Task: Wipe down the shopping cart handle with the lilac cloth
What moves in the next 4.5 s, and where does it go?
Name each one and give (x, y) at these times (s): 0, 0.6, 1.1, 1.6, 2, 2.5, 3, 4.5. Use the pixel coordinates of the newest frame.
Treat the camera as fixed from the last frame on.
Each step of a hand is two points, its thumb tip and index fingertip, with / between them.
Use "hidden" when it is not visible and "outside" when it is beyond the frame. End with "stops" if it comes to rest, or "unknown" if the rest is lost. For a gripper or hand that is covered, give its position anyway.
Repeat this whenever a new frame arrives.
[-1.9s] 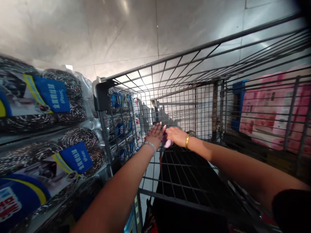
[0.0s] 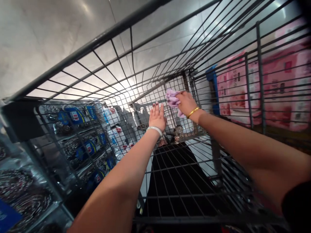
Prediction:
lilac cloth: (173, 100) (181, 119) (186, 136) (296, 188) outside outside (279, 202) (254, 205)
left hand: (165, 118)/(161, 105) (173, 122)/(172, 108) (176, 136)/(177, 123) (283, 178)/(303, 155) outside outside outside outside
right hand: (179, 106)/(174, 102) (186, 122)/(183, 118) (189, 146)/(188, 139) (298, 196)/(289, 193) outside outside (269, 215)/(277, 205) (259, 197)/(256, 187)

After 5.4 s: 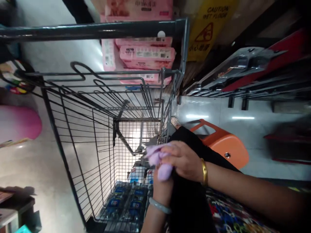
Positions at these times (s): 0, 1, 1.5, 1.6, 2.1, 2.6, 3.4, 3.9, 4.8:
lilac cloth: (159, 160) (162, 110) (171, 116) (172, 119) (173, 137) (218, 154) (267, 161) (288, 179) (297, 195)
dark wire shopping cart: (119, 136) (122, 145) (129, 156) (126, 155) (126, 150) (127, 148) (158, 166) (164, 173) (187, 187)
left hand: (169, 165)/(165, 154) (165, 163)/(158, 156) (160, 166)/(156, 168) (158, 166)/(154, 169) (164, 159)/(155, 150) (167, 158)/(165, 151) (248, 170)/(229, 154) (261, 194)/(239, 170) (280, 186)/outside
right hand: (172, 153)/(162, 154) (171, 111)/(158, 111) (176, 116)/(163, 114) (176, 119)/(165, 117) (183, 136)/(170, 137) (230, 145)/(220, 147) (268, 152)/(268, 165) (301, 169)/(300, 180) (292, 183)/(307, 204)

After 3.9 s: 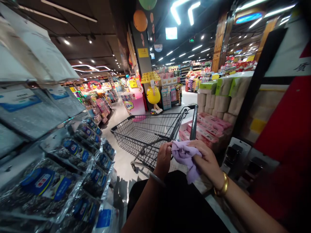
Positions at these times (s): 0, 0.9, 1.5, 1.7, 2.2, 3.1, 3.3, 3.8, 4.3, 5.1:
lilac cloth: (186, 157) (180, 149) (170, 156) (158, 156) (143, 164) (133, 146) (114, 162) (113, 162) (120, 164) (137, 150)
dark wire shopping cart: (153, 133) (151, 137) (149, 136) (149, 134) (146, 134) (137, 133) stops
left hand: (169, 147)/(174, 146) (180, 166)/(165, 147) (164, 168)/(159, 151) (152, 168)/(151, 153) (134, 160)/(136, 165) (117, 162)/(123, 168) (114, 162)/(120, 168) (112, 163)/(118, 166) (110, 163)/(117, 167) (130, 153)/(131, 160)
right hand: (194, 151)/(187, 146) (185, 154)/(179, 147) (173, 154)/(168, 148) (165, 159)/(160, 151) (147, 159)/(141, 153) (132, 148)/(136, 150) (118, 159)/(117, 154) (118, 160)/(113, 155) (124, 157)/(120, 153) (139, 146)/(139, 142)

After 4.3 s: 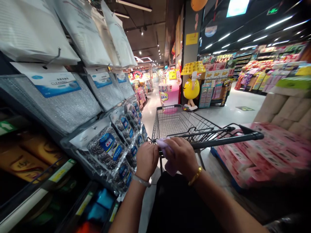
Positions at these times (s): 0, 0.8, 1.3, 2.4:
lilac cloth: (167, 151) (183, 143) (184, 148) (200, 143)
left hand: (157, 147)/(160, 152) (175, 144)/(173, 151) (174, 144)/(173, 152) (165, 142)/(164, 149)
right hand: (171, 146)/(167, 141) (186, 140)/(185, 136) (188, 139)/(186, 136) (201, 136)/(202, 136)

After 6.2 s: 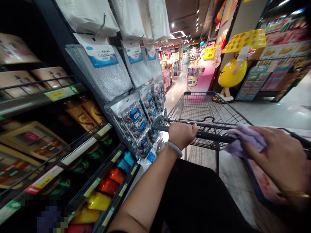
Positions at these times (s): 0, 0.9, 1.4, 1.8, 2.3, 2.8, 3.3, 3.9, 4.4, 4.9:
lilac cloth: (244, 140) (265, 145) (268, 145) (256, 152) (211, 135) (206, 130) (195, 123) (206, 126) (239, 143) (278, 166)
dark wire shopping cart: (207, 118) (210, 116) (209, 117) (211, 115) (211, 113) (211, 114) (209, 113) (209, 112) (211, 114) (214, 113)
right hand: (237, 143)/(241, 130) (263, 150)/(274, 142) (255, 153)/(261, 146) (239, 155)/(248, 155) (210, 136)/(210, 133) (198, 134)/(197, 132) (193, 132)/(191, 131) (205, 135)/(203, 132) (237, 142)/(241, 137) (288, 162)/(295, 160)

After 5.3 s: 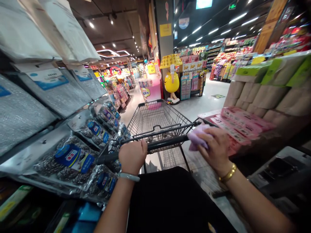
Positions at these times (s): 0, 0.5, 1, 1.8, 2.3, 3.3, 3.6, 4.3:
lilac cloth: (198, 137) (206, 129) (198, 137) (195, 142) (187, 151) (175, 165) (173, 161) (157, 174)
dark wire shopping cart: (155, 123) (160, 122) (160, 122) (162, 120) (158, 122) (165, 126) (166, 128) (164, 134)
left hand: (144, 139)/(139, 149) (148, 137)/(142, 145) (142, 133)/(139, 140) (175, 135)/(174, 141) (167, 140)/(165, 146) (154, 155)/(155, 161) (149, 161)/(153, 165) (148, 170)/(152, 158)
right hand: (199, 137)/(200, 130) (204, 124)/(203, 123) (198, 134)/(195, 129) (201, 138)/(196, 132) (189, 148)/(185, 143) (183, 164)/(175, 158) (181, 165)/(174, 159) (164, 176)/(159, 170)

